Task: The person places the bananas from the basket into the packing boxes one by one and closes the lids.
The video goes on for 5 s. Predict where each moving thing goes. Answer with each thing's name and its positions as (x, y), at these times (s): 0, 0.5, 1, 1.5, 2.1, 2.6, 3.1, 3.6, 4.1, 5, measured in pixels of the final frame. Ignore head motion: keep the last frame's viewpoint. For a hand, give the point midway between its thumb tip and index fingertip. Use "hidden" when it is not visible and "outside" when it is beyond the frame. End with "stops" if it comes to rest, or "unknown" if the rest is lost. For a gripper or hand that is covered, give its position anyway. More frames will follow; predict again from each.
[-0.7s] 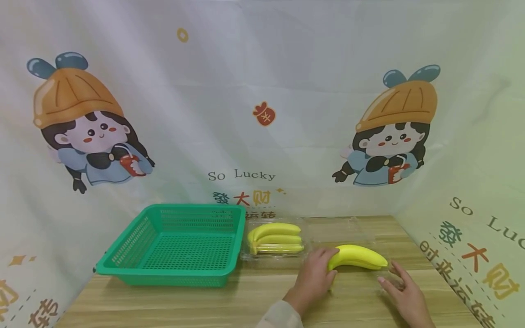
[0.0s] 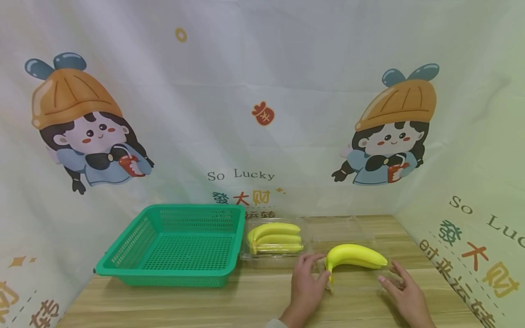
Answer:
left hand: (316, 257) (316, 259) (316, 261) (312, 262) (310, 263) (310, 263) (310, 263) (310, 262) (308, 259) (301, 251)
right hand: (371, 260) (371, 260) (378, 256) (381, 233) (375, 225) (372, 224) (372, 226) (377, 227) (377, 227) (387, 234)

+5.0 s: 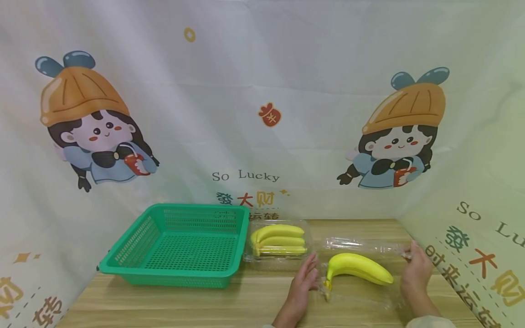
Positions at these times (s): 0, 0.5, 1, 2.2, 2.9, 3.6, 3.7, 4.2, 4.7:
yellow banana bunch: (357, 264) (357, 264) (357, 264) (357, 264) (357, 264) (357, 259) (356, 256) (353, 245) (352, 245)
clear plastic clamshell box: (360, 267) (361, 274) (362, 275) (361, 275) (360, 273) (358, 266) (358, 263) (355, 251) (354, 251)
left hand: (305, 254) (304, 254) (312, 259) (313, 267) (313, 267) (314, 263) (314, 263) (317, 263) (311, 256)
right hand: (392, 238) (385, 248) (387, 263) (391, 281) (388, 278) (387, 270) (386, 270) (376, 263) (367, 256)

